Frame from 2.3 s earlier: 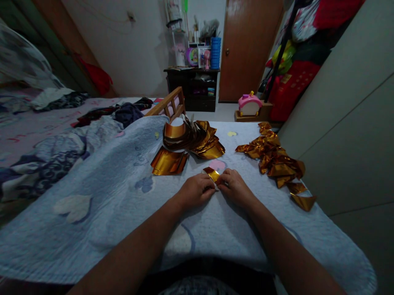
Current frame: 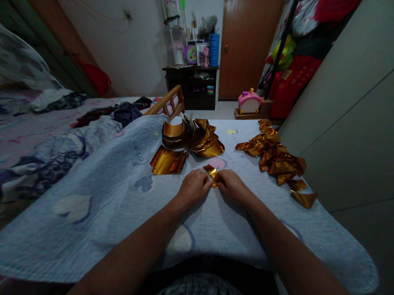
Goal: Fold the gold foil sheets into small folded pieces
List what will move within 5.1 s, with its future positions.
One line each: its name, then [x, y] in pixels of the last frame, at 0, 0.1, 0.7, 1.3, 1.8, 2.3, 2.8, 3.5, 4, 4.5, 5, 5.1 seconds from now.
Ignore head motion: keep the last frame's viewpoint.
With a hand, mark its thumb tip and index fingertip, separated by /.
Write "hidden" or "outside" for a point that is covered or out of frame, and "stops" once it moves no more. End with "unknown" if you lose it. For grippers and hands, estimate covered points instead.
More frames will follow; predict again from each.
left hand: [210, 181]/[208, 186] [210, 182]/[208, 186] [211, 182]/[208, 185] [209, 182]/[208, 184] [207, 183]/[208, 184] [205, 180]/[206, 178] [196, 173]/[197, 175] [203, 179]/[209, 177] stops
right hand: [219, 183]/[215, 184] [219, 183]/[216, 184] [214, 183]/[215, 183] [214, 182]/[215, 183] [215, 182]/[215, 183] [219, 185]/[216, 184] [218, 185]/[216, 186] [225, 182]/[223, 181] [225, 184]/[223, 181] [222, 180]/[218, 181] [224, 180]/[216, 178] [223, 180]/[215, 178]

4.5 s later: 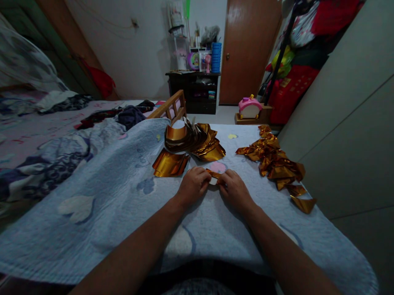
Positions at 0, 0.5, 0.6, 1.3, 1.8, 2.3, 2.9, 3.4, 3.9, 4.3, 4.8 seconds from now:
left hand: [206, 181]/[210, 182] [205, 181]/[209, 180] [205, 181]/[210, 181] [211, 181]/[212, 182] [210, 181]/[210, 182] [210, 180]/[209, 182] [211, 180]/[209, 177] [211, 181]/[211, 180] [217, 179]/[214, 185] stops

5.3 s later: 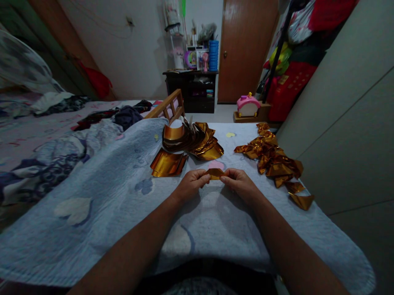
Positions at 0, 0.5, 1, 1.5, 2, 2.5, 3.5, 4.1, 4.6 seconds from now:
small folded gold foil piece: [215, 174] [213, 172] [215, 176] [214, 180] [211, 180] [211, 181] [213, 180] [213, 177] [213, 177]
left hand: [211, 176]/[207, 184] [208, 173]/[205, 182] [212, 177]/[210, 181] [207, 182]/[207, 177] [206, 182]/[207, 182] [205, 183]/[206, 184] [205, 183]/[210, 182] [209, 180]/[210, 180] [210, 179]/[211, 179]
right hand: [220, 178]/[224, 182] [223, 177]/[224, 181] [223, 178]/[224, 183] [223, 180]/[224, 182] [213, 181]/[215, 182] [215, 181]/[215, 177] stops

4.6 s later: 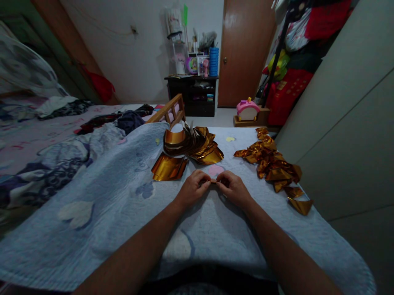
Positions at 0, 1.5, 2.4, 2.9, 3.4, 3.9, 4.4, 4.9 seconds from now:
small folded gold foil piece: [214, 181] [213, 189] [212, 182] [214, 183] [214, 184] [215, 185] [213, 183] [213, 182]
left hand: [210, 183]/[212, 183] [209, 184]/[211, 180] [204, 180]/[207, 176] [204, 183]/[206, 182] stops
right hand: [217, 183]/[217, 183] [222, 190]/[217, 185] [222, 190]/[220, 184] [224, 189]/[221, 185] [224, 192]/[222, 187] [225, 193]/[222, 189] [225, 191]/[222, 187] [225, 187]/[223, 185]

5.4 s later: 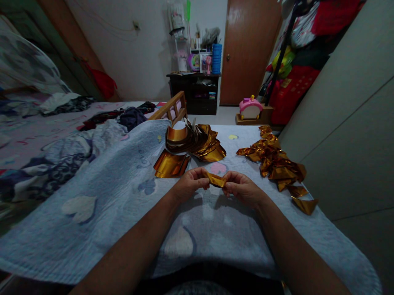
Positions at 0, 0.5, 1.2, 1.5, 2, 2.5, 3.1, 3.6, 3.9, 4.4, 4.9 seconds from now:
right hand: [225, 186]/[225, 183] [225, 186]/[224, 182] [224, 186]/[222, 184] [225, 182]/[223, 180] [225, 181]/[224, 181] [225, 180]/[225, 181] [226, 180]/[225, 177] [226, 178]/[225, 175] [228, 172]/[227, 172] stops

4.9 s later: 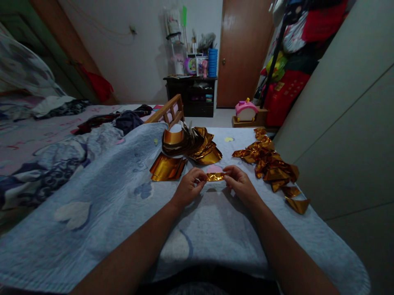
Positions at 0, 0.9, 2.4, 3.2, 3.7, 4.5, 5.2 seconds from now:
small folded gold foil piece: [215, 176] [261, 160] hidden hidden hidden hidden hidden
gold foil sheet with pale backing: [168, 169] [168, 169] [168, 169] [167, 164] [168, 163] [171, 165] [187, 158]
left hand: [206, 181]/[207, 181] [205, 180]/[203, 164] [201, 179]/[206, 178] [175, 168]/[176, 171] [176, 167]/[177, 169] [178, 167]/[178, 172] [189, 167]/[188, 168]
right hand: [223, 177]/[223, 174] [253, 162]/[260, 155] [230, 175]/[227, 174] [230, 175]/[226, 176] stops

